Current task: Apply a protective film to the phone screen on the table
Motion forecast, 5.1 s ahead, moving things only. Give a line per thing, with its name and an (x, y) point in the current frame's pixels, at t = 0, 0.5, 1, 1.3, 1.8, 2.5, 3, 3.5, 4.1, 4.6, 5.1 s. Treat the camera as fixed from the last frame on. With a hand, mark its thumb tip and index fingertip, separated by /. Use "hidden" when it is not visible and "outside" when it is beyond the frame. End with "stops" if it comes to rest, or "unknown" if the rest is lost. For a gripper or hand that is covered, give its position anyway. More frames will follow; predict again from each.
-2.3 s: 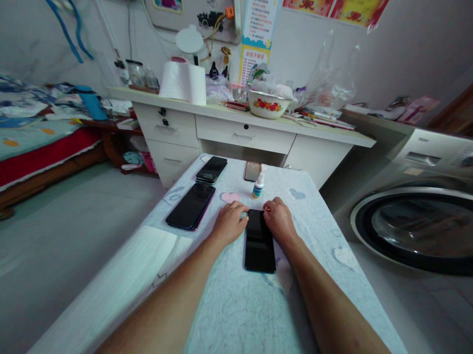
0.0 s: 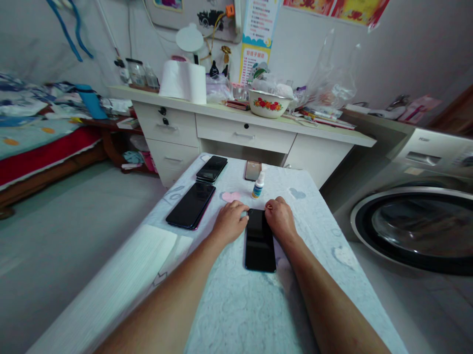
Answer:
right hand: (270, 207)/(266, 209) (263, 212)/(258, 213) (264, 210)/(258, 211) (267, 208)/(262, 209) (263, 209)/(258, 210) (261, 211)/(255, 212) (267, 208)/(262, 209) (262, 211)/(256, 211) (260, 211)/(254, 212) (265, 208)/(260, 209) (261, 210)/(256, 210)

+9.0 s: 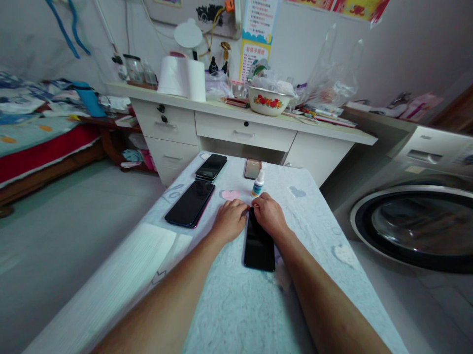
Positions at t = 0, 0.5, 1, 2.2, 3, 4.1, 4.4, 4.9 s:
right hand: (256, 205)/(252, 207) (254, 212)/(250, 212) (253, 211)/(249, 213) (254, 205)/(250, 208) (257, 205)/(253, 208) (255, 207)/(250, 210) (255, 210)/(249, 212) (255, 216)/(250, 218)

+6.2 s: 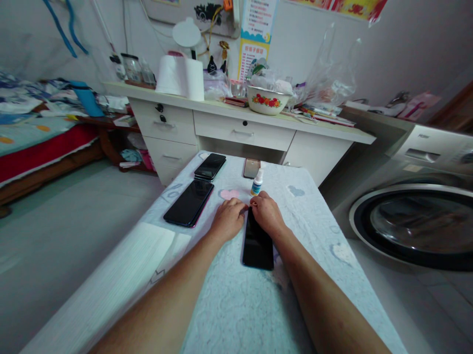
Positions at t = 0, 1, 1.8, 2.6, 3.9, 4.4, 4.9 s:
right hand: (255, 204)/(250, 206) (253, 205)/(248, 208) (254, 205)/(250, 207) (253, 213)/(248, 218) (258, 209)/(254, 210) (255, 210)/(251, 215) (255, 219)/(249, 222)

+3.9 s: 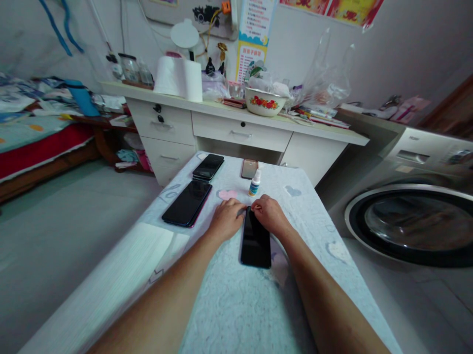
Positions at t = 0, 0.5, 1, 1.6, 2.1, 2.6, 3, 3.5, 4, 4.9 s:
right hand: (256, 208)/(251, 210) (253, 210)/(249, 214) (253, 218)/(247, 221) (259, 209)/(254, 210) (264, 206)/(260, 208) (263, 206)/(258, 207) (257, 211)/(252, 212) (268, 206)/(263, 208) (261, 213)/(255, 213) (261, 214)/(256, 214)

